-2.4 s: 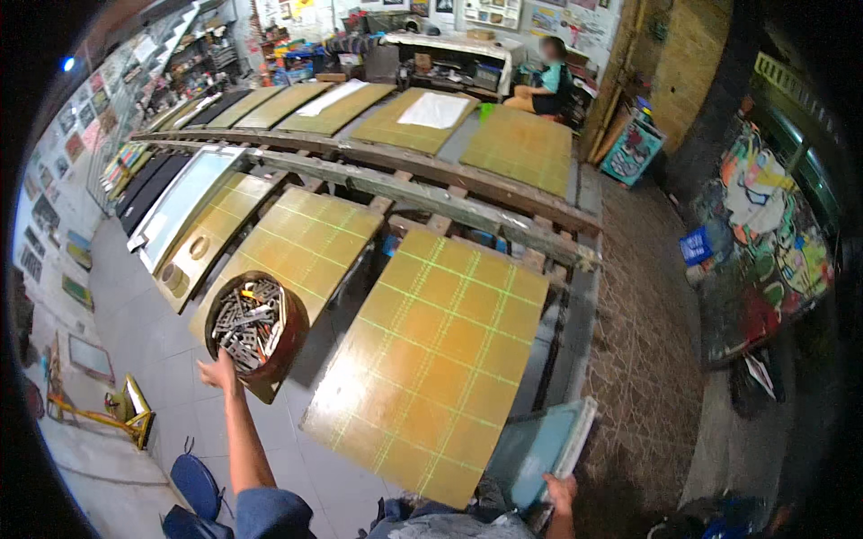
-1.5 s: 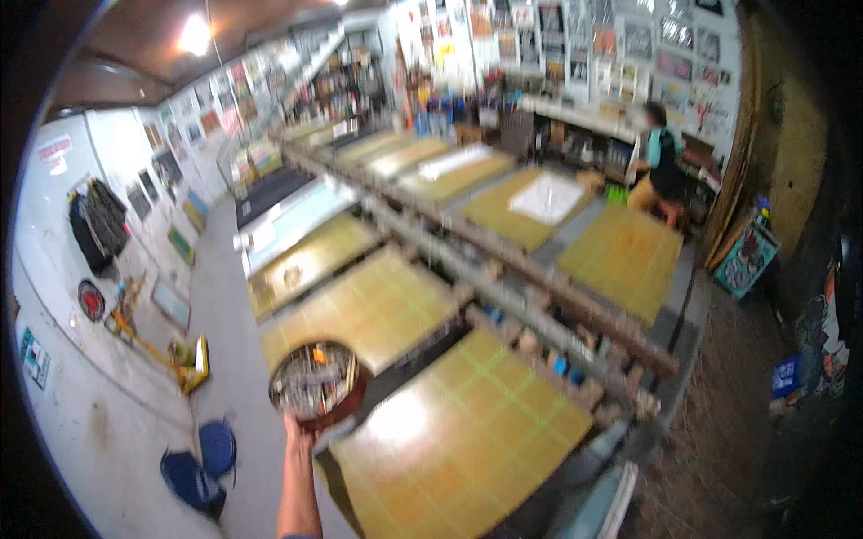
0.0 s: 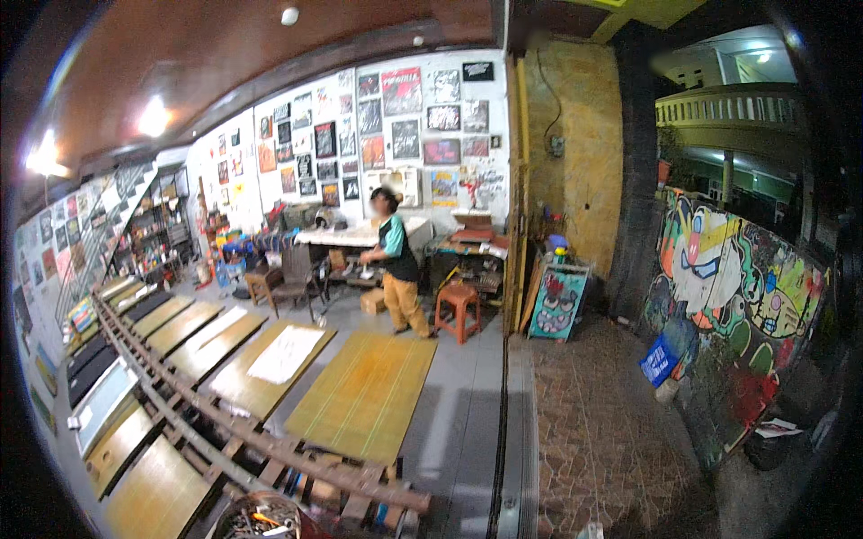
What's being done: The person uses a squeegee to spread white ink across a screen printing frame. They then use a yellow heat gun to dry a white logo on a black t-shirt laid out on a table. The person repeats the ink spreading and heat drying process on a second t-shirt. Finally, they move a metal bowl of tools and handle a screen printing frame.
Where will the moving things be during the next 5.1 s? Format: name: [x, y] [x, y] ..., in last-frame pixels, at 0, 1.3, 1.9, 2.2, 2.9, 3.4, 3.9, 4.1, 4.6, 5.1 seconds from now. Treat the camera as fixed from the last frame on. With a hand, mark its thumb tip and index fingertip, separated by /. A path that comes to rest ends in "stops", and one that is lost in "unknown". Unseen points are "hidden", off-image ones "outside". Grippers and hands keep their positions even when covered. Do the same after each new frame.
round red metal tin of tools: [259, 521] [370, 343] [335, 323] [308, 314] [260, 336] [262, 359] [246, 317] stops
silver metal screen printing frame with blue mesh: hidden hidden [459, 309] [414, 311] [315, 325] [279, 317] [264, 311] [252, 302] [234, 287] [234, 274]
white and maroon wooden screen printing frame with blue mesh: hidden hidden hidden hidden hidden hidden [256, 308] [245, 297] [234, 288] [227, 280]
left hand: outside [379, 343]/[369, 344] [345, 318]/[344, 319] [321, 304]/[316, 307] [276, 321]/[272, 328] [271, 331]/[285, 340] [218, 296]/[215, 303] [225, 301]/[220, 307] [220, 288]/[215, 294] [218, 280]/[219, 288]
right hand: outside [523, 368]/[525, 360] [468, 313]/[467, 308] [432, 303]/[430, 299] [333, 311]/[329, 308] [292, 302]/[289, 301] [270, 301]/[268, 300] [259, 290]/[257, 290] [246, 280]/[244, 281] [235, 268]/[235, 272]

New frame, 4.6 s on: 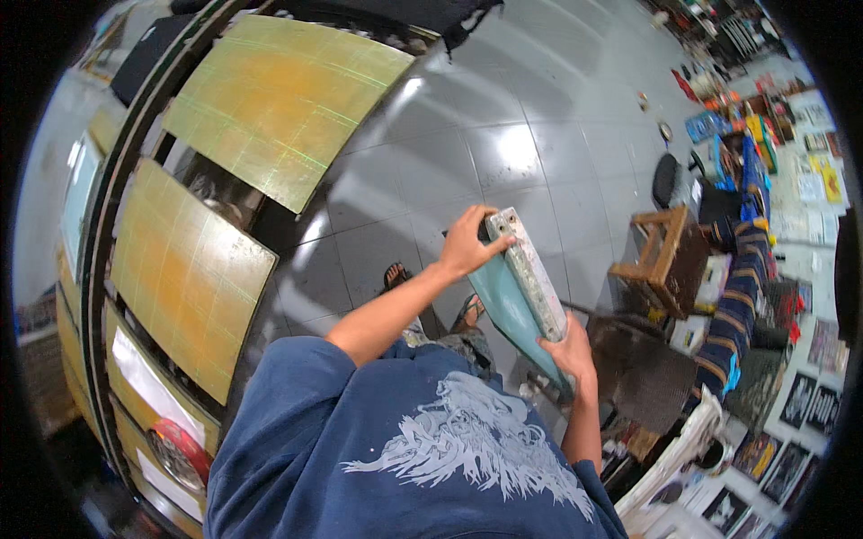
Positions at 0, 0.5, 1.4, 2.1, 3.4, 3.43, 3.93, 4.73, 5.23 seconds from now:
silver metal screen printing frame with blue mesh: [512, 299] [545, 323] [491, 536] [470, 537] outside outside outside outside outside
white and maroon wooden screen printing frame with blue mesh: [539, 278] [541, 278] [509, 337] [337, 498] [125, 483] [125, 479] [154, 472] stops
left hand: [509, 239]/[496, 212] [485, 270]/[455, 265] outside outside outside outside outside outside outside
right hand: [541, 341]/[558, 320] [582, 319]/[592, 293] [568, 352]/[570, 321] [350, 512]/[339, 496] [149, 517]/[145, 524] [149, 515]/[145, 522] [198, 509]/[187, 511] [261, 538]/[278, 526] [367, 518]/[387, 505]

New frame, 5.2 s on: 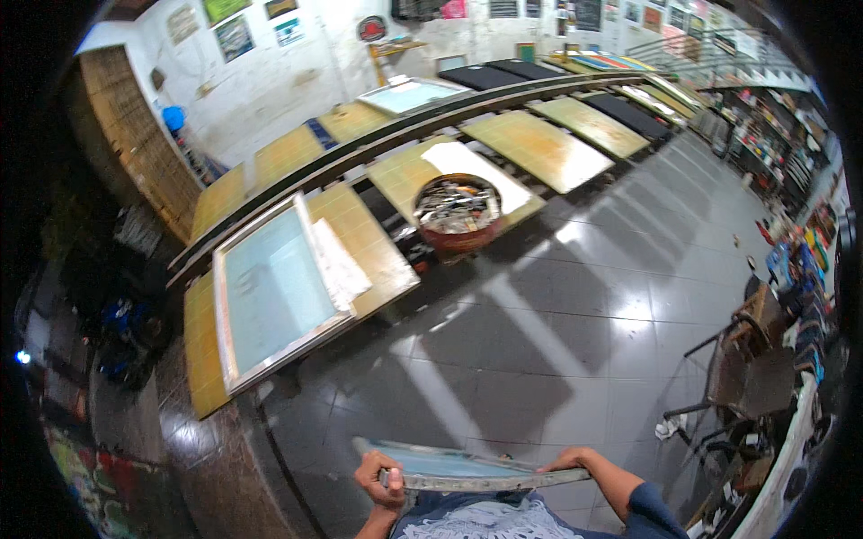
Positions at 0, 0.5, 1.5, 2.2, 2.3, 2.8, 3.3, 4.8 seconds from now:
silver metal screen printing frame with blue mesh: [472, 468] [656, 365] [638, 157] [597, 113] [598, 113] [606, 136] [606, 141] [608, 143]
left hand: [397, 467]/[398, 469] [565, 347]/[568, 348] [601, 184]/[597, 205] [589, 157]/[596, 173] [593, 154]/[599, 168] [609, 161]/[606, 171] [603, 162]/[598, 174] [600, 161]/[595, 171]
right hand: [537, 473]/[553, 475] [682, 443]/[691, 445] [685, 214]/[685, 223] [649, 138]/[652, 143] [647, 134]/[649, 138] [636, 137]/[637, 139] stops

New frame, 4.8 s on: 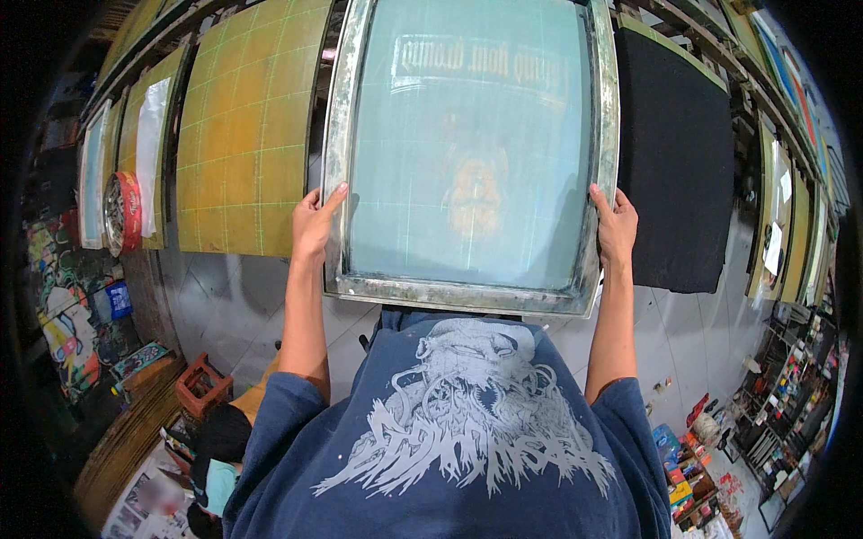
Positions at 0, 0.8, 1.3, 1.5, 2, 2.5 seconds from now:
silver metal screen printing frame with blue mesh: [471, 146] [471, 145] [471, 143] [470, 143] [471, 144] [475, 124]

